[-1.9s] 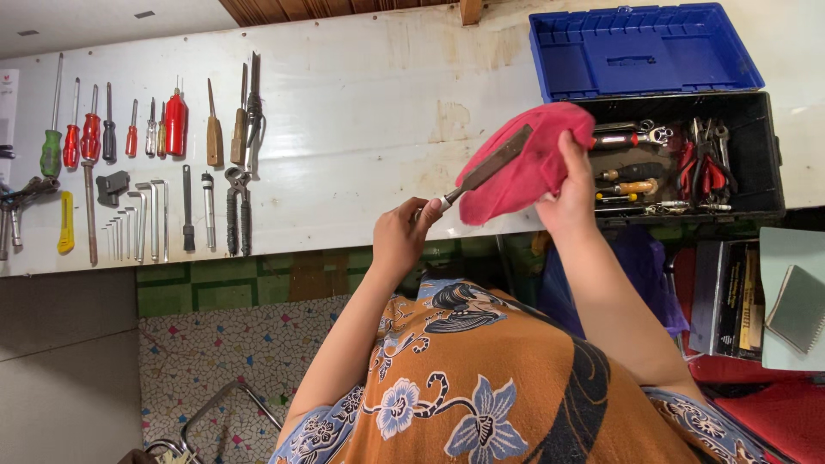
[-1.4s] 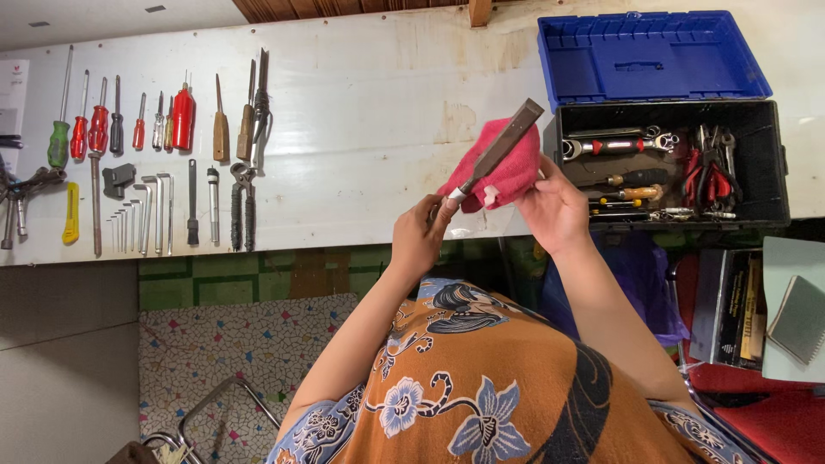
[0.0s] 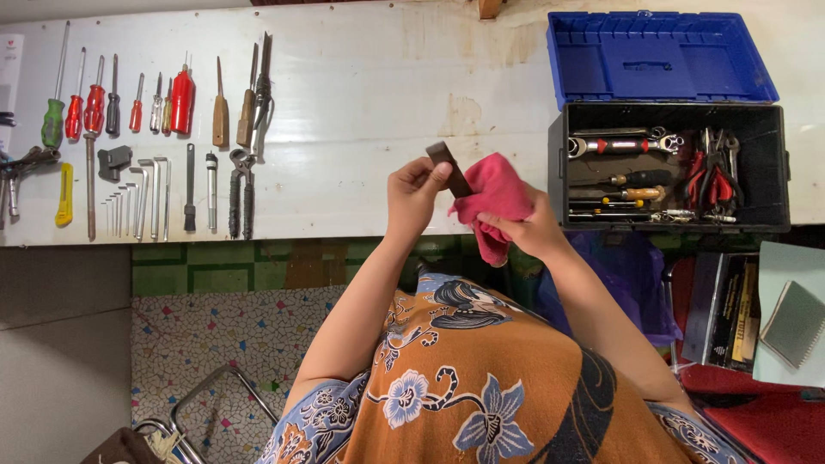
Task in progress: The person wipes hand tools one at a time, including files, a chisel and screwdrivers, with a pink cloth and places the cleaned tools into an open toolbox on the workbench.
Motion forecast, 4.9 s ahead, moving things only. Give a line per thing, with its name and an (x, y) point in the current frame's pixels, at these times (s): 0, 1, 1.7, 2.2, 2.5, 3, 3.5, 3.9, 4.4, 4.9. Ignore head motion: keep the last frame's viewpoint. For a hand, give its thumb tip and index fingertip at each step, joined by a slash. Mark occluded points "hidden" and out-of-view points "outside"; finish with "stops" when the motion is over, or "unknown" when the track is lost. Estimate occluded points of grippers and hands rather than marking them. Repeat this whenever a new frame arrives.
pink cloth: (494, 202) (764, 251) (760, 231) (699, 214) (603, 188) (459, 191) (358, 236) (322, 210) (314, 183) (320, 181)
wide chisel with light wooden handle: (462, 191) (653, 162) (640, 161) (627, 155) stops
left hand: (445, 164)/(448, 174) (567, 158)/(568, 162) (556, 166)/(559, 165) (561, 153)/(561, 153) (570, 196)/(571, 173) (457, 218)/(437, 226) (342, 233)/(346, 224) (237, 205)/(265, 182) (342, 231)/(305, 167) (322, 187)/(332, 167)
right hand: (482, 219)/(487, 196) outside (814, 236)/(806, 212) (730, 213)/(729, 191) (626, 190)/(617, 169) (489, 186)/(480, 168) (405, 239)/(361, 173) (347, 237)/(323, 193) (320, 190)/(307, 166) (320, 207)/(313, 168)

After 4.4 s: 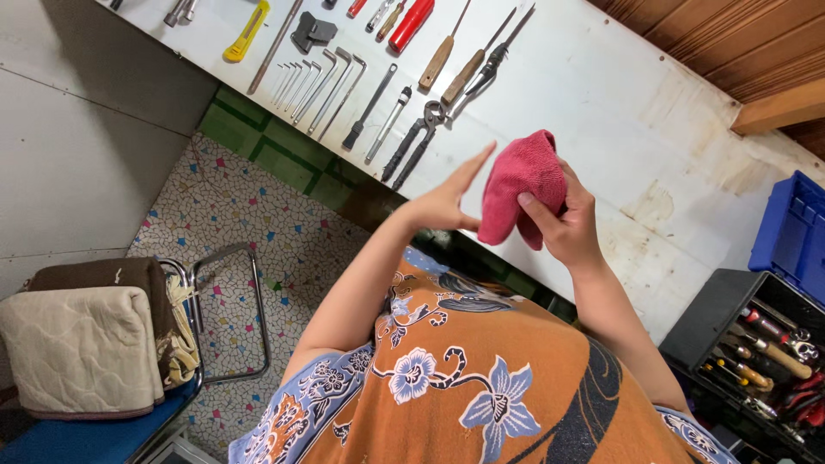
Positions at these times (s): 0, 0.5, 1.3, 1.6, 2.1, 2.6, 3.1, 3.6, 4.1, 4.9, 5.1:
pink cloth: (522, 184) (505, 174) (498, 178) (501, 189) (525, 182) (566, 208) (684, 253) (587, 243) (609, 263) (700, 285) (695, 282)
long chisel with black-wrapped metal handle: (490, 70) (490, 70) (497, 66) (499, 63) (512, 111) (600, 201) (580, 221) (543, 217) (533, 188) (604, 233) (603, 237)
left hand: (479, 224)/(490, 147) (488, 173)/(505, 160) (482, 104)/(498, 78) (493, 101)/(490, 76) (498, 125)/(499, 130) (527, 208)/(534, 205) (544, 222)/(541, 219) (512, 209)/(518, 208) (496, 181)/(505, 175) (556, 226)/(565, 217) (558, 230)/(564, 221)
right hand: (522, 194)/(527, 165) (492, 199)/(501, 156) (493, 185)/(515, 174) (496, 193)/(528, 181) (507, 191)/(566, 179) (550, 242)/(563, 205) (646, 271)/(706, 255) (531, 237)/(570, 230) (599, 242)/(614, 258) (699, 263)/(721, 261) (674, 264)/(714, 262)

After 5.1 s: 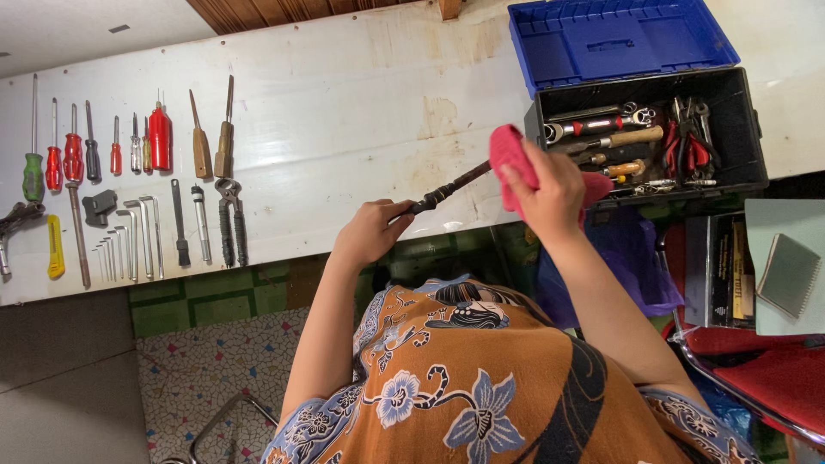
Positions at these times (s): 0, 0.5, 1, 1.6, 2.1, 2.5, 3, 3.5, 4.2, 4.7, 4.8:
pink cloth: (526, 170) (543, 163) (497, 173) (482, 180) (513, 174) (490, 187) (479, 199) (514, 173) (478, 190) (497, 193) (498, 191)
long chisel with black-wrapped metal handle: (431, 200) (436, 208) (423, 201) (416, 204) (417, 201) (423, 208) (416, 197) (405, 189) (474, 185) (453, 181) (449, 182)
left hand: (410, 217)/(413, 204) (413, 223)/(416, 214) (400, 219)/(402, 209) (394, 220)/(398, 210) (395, 220)/(398, 205) (391, 228)/(403, 215) (388, 218)/(398, 205) (379, 206)/(391, 218) (441, 199)/(442, 186) (458, 187)/(457, 186) (450, 184)/(456, 188)
right hand: (503, 169)/(523, 145) (519, 157)/(542, 132) (473, 182)/(478, 156) (460, 205)/(459, 178) (519, 152)/(520, 141) (519, 168)/(498, 156) (509, 168)/(493, 165) (554, 147)/(525, 136) (459, 198)/(464, 173) (455, 206)/(469, 171) (461, 211)/(467, 169)

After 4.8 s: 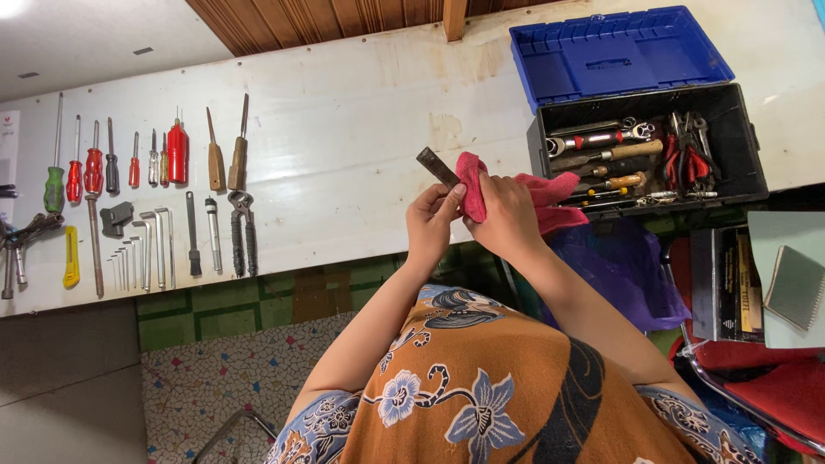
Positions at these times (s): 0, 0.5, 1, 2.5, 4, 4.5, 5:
pink cloth: (505, 196) (495, 202) (499, 201) (493, 232) (472, 227) (466, 233) (471, 223)
long chisel with black-wrapped metal handle: (458, 187) (422, 182) (416, 179) (407, 173) (409, 166) (410, 161) (429, 175)
left hand: (459, 188)/(464, 193) (397, 165)/(408, 171) (391, 161)/(398, 170) (420, 180)/(425, 173) (427, 173)/(430, 167) (426, 173)/(429, 164) (444, 185)/(448, 178)
right hand: (469, 215)/(475, 174) (472, 229)/(473, 192) (459, 251)/(479, 165) (457, 236)/(463, 199) (461, 237)/(471, 213) (455, 224)/(459, 211) (453, 216)/(459, 203)

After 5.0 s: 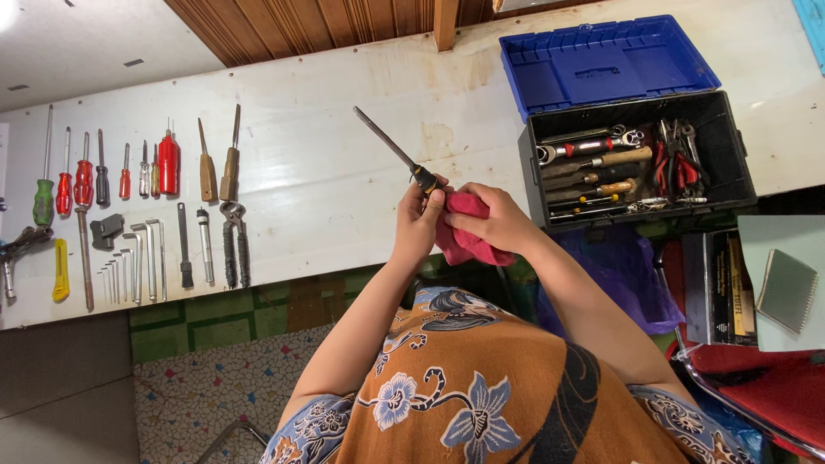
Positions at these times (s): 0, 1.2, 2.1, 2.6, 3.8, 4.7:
long chisel with black-wrapped metal handle: (425, 180) (401, 173) (431, 186) (412, 171) (394, 166) (397, 169)
left hand: (440, 190)/(444, 183) (418, 181)/(422, 175) (447, 195)/(449, 188) (429, 184)/(432, 174) (407, 173)/(413, 166) (413, 176)/(419, 168)
right hand: (450, 221)/(455, 208) (456, 238)/(458, 215) (455, 226)/(462, 205) (462, 234)/(464, 212) (457, 245)/(455, 200) (449, 229)/(452, 180)

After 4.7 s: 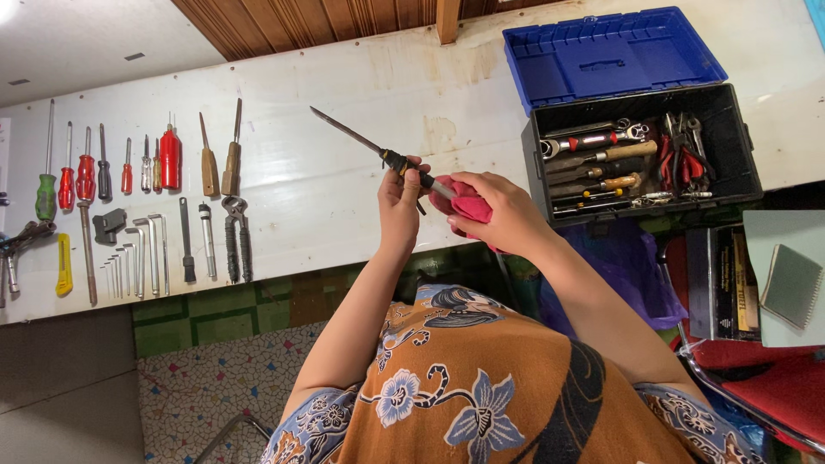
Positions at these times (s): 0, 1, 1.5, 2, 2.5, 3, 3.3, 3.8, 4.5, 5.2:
pink cloth: (467, 206) (470, 217) (469, 207) (460, 229) (483, 202) (512, 198) (554, 178) (541, 184) (509, 202) (494, 208)
long chisel with black-wrapped metal handle: (397, 162) (380, 157) (403, 163) (375, 158) (466, 206) (460, 205) (446, 196) (459, 206) (467, 207) (463, 201)
left hand: (413, 170)/(420, 162) (381, 158)/(395, 152) (415, 176)/(423, 168) (385, 168)/(394, 161) (473, 219)/(471, 198) (465, 221)/(453, 208) (437, 193)/(440, 198) (454, 219)/(455, 199) (471, 218)/(470, 200) (468, 213)/(464, 194)
right hand: (450, 223)/(453, 174) (470, 238)/(486, 197) (469, 200)/(466, 177) (459, 216)/(457, 193) (491, 191)/(490, 186) (527, 168)/(527, 164) (593, 150)/(583, 144) (583, 160)/(579, 142) (530, 181)/(528, 172) (510, 189)/(509, 177)

